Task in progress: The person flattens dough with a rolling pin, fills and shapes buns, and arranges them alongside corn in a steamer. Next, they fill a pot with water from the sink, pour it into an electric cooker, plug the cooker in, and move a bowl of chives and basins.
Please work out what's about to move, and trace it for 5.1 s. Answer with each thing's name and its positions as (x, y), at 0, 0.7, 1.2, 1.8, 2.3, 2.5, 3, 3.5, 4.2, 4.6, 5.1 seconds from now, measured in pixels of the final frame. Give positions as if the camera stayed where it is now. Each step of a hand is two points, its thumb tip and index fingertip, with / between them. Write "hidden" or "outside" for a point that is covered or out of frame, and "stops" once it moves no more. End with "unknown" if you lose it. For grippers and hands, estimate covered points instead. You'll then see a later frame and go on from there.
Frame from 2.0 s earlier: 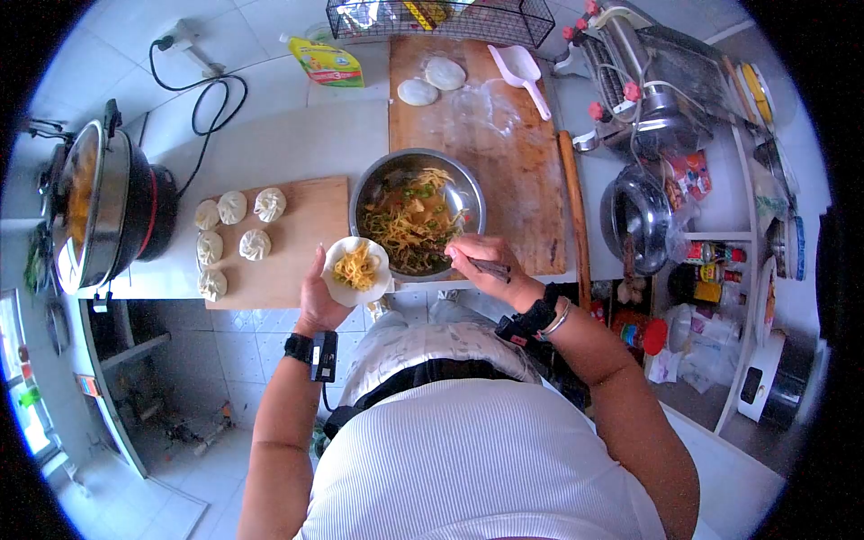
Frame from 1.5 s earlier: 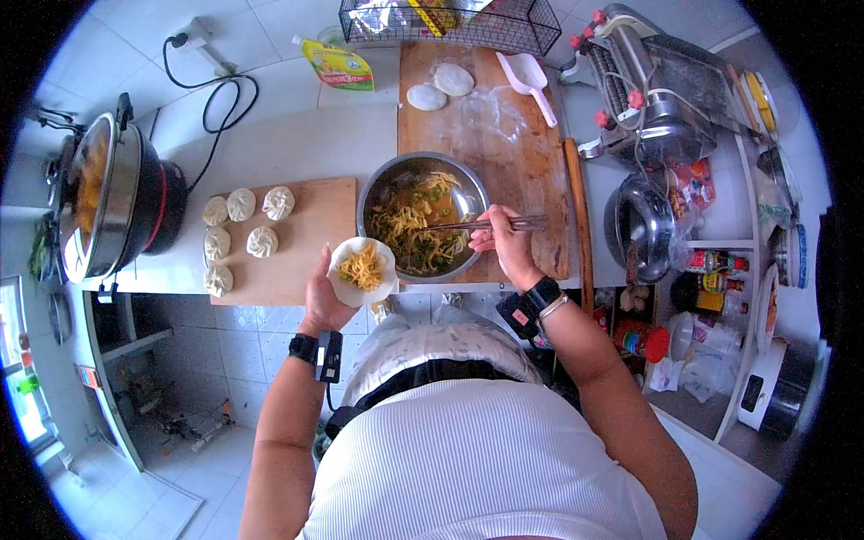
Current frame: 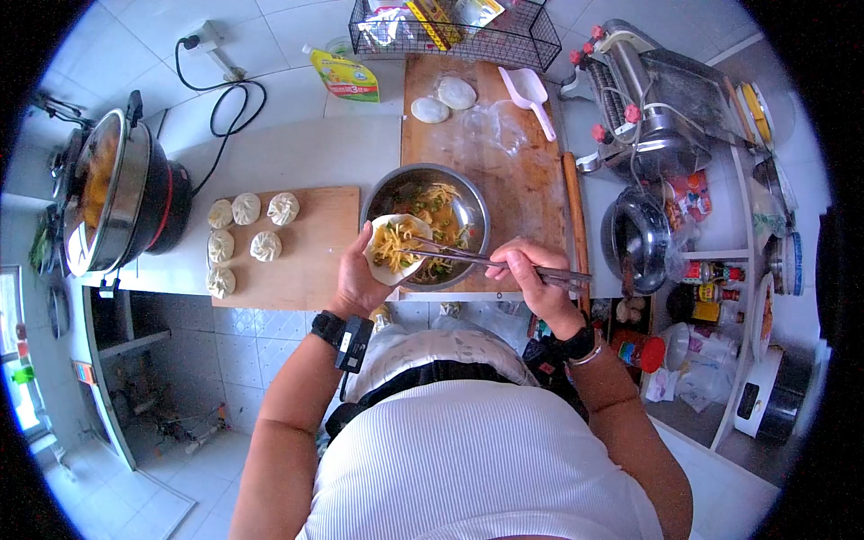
filled dough bun: (397, 247) (387, 249) (429, 259) (442, 274) (456, 279) (463, 283) (464, 290) (461, 274) (462, 265) (468, 268) (461, 271)
pair of dark chopsticks: (494, 265) (476, 260) (509, 294) stops
left hand: (367, 223)/(404, 218) (383, 243)/(394, 226) (417, 250)/(431, 234) (448, 262)/(456, 254) (459, 261)/(471, 257) (466, 262)/(479, 258) (476, 270)/(484, 262) (457, 238)/(475, 244) (475, 267)/(482, 259) (471, 255)/(477, 252) (472, 252)/(474, 251)
right hand: (509, 254)/(496, 260) (482, 267)/(472, 255) (474, 253)/(454, 227) (472, 250)/(473, 239) (482, 265)/(481, 249) (489, 269)/(490, 256) (491, 272)/(496, 263) (497, 264)/(499, 253) (490, 266)/(492, 250) (493, 279)/(496, 251) (486, 282)/(490, 270)

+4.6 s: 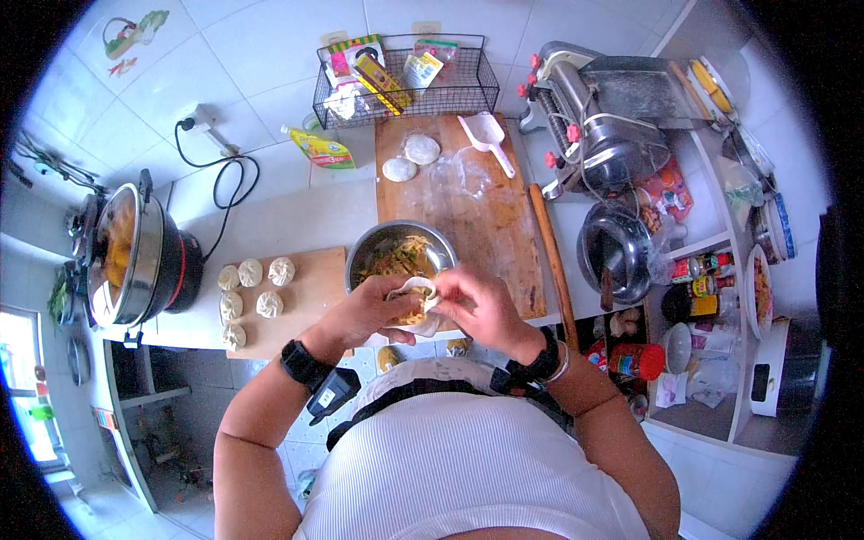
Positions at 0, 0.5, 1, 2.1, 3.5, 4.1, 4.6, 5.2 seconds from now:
left hand: (416, 294)/(428, 292) (417, 292)/(426, 291) (408, 267)/(428, 265) (419, 289)/(432, 283) (396, 261)/(429, 277) (423, 279)/(433, 277) (421, 285)/(431, 286) (410, 274)/(428, 284)
right hand: (437, 312)/(433, 288) (433, 315)/(433, 304) (440, 287)/(445, 277) (439, 301)/(436, 289) (428, 298)/(439, 285) (432, 299)/(444, 292) stops

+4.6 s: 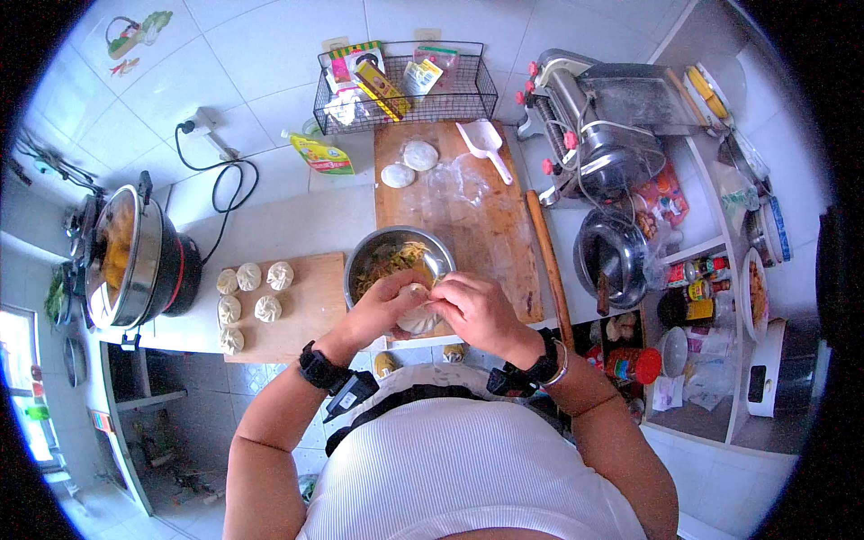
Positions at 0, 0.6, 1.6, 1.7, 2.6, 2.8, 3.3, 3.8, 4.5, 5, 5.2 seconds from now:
filled dough bun: (417, 310) (416, 311) (413, 282) (411, 282) (395, 307) (376, 313) (340, 326) (312, 314) (313, 276) stops
left hand: (421, 290)/(431, 290) (410, 279)/(428, 289) (400, 260)/(411, 239) (396, 253)/(406, 238) (380, 267)/(413, 278) (364, 271)/(406, 279) (306, 280)/(361, 271) (279, 329)/(304, 328) (251, 356)/(266, 354) (189, 396)/(201, 389) (162, 393)/(172, 387)
right hand: (435, 306)/(438, 299) (431, 309)/(434, 295) (429, 287)/(424, 269) (428, 283)/(422, 269) (419, 318)/(407, 309) (407, 332)/(390, 325) (355, 350)/(347, 292) (305, 332)/(302, 302) (302, 303)/(309, 296) (296, 340)/(295, 331) (252, 341)/(255, 337)

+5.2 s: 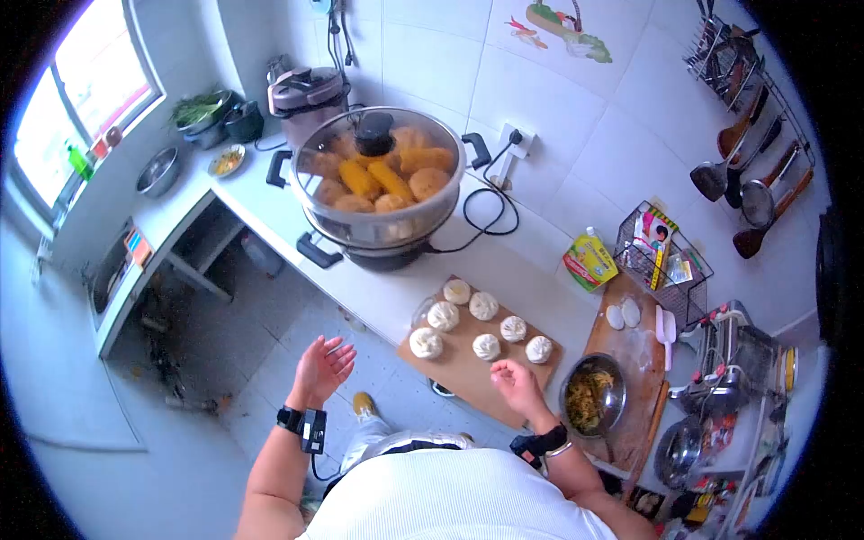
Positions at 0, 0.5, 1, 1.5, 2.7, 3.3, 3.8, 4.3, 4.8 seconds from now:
glass lid with black knob: (377, 155) (377, 155) (377, 155) (377, 155) (377, 155) (371, 163) (357, 126) (145, 162) (90, 228)
left hand: (323, 337)/(342, 341) (273, 267)/(288, 273) (246, 253)/(259, 258) (246, 246)/(260, 251) (244, 150)/(255, 152) (176, 230)/(182, 228) (147, 273)/(152, 270) (102, 316)/(105, 313) (96, 369)/(99, 367)
right hand: (495, 375)/(496, 372) (511, 184)/(514, 190) (507, 139)/(518, 153) (505, 139)/(517, 148) (348, 163)/(365, 161) (349, 134)/(377, 115) (329, 96)/(350, 75) (121, 156)/(131, 137) (82, 220)/(84, 223)

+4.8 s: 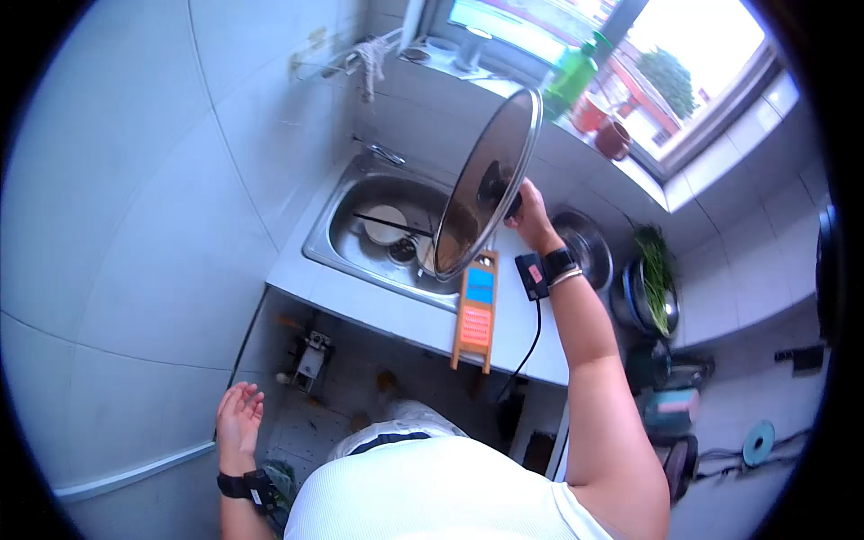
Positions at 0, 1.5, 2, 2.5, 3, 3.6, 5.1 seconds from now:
glass lid with black knob: (489, 185) (347, 261) (368, 266) stops
empty stainless steel basin: (583, 247) (583, 247) (583, 247) (578, 253) (578, 306) stops
left hand: (236, 389)/(243, 385) (241, 459)/(246, 451) (264, 409)/(272, 407) (345, 367)/(351, 367) (406, 345)/(411, 348) (523, 428)/(520, 437) (649, 538)/outside
right hand: (515, 181)/(507, 183) (339, 258)/(342, 231) (509, 300)/(505, 303) (573, 285)/(567, 287) (559, 374)/(554, 367) outside outside

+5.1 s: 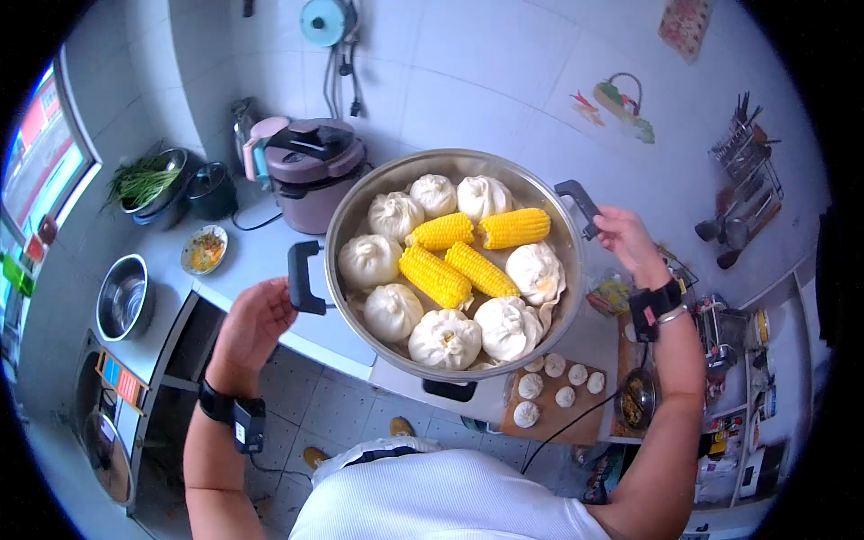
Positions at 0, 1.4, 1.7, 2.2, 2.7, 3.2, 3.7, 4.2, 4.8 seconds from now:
steel steamer tray of buns and corn: (454, 263) (146, 314) stops
left hand: (269, 278)/(292, 283) (81, 354)/(97, 362) (88, 372)/(106, 371) (135, 433)/(144, 437) (321, 517)/(326, 481) (606, 539)/(583, 516) (626, 497)/(611, 474) outside outside
right hand: (596, 219)/(587, 214) (230, 237)/(231, 239) (222, 235)/(239, 210) outside/(324, 509) outside outside outside outside/(670, 538) outside/(597, 535)

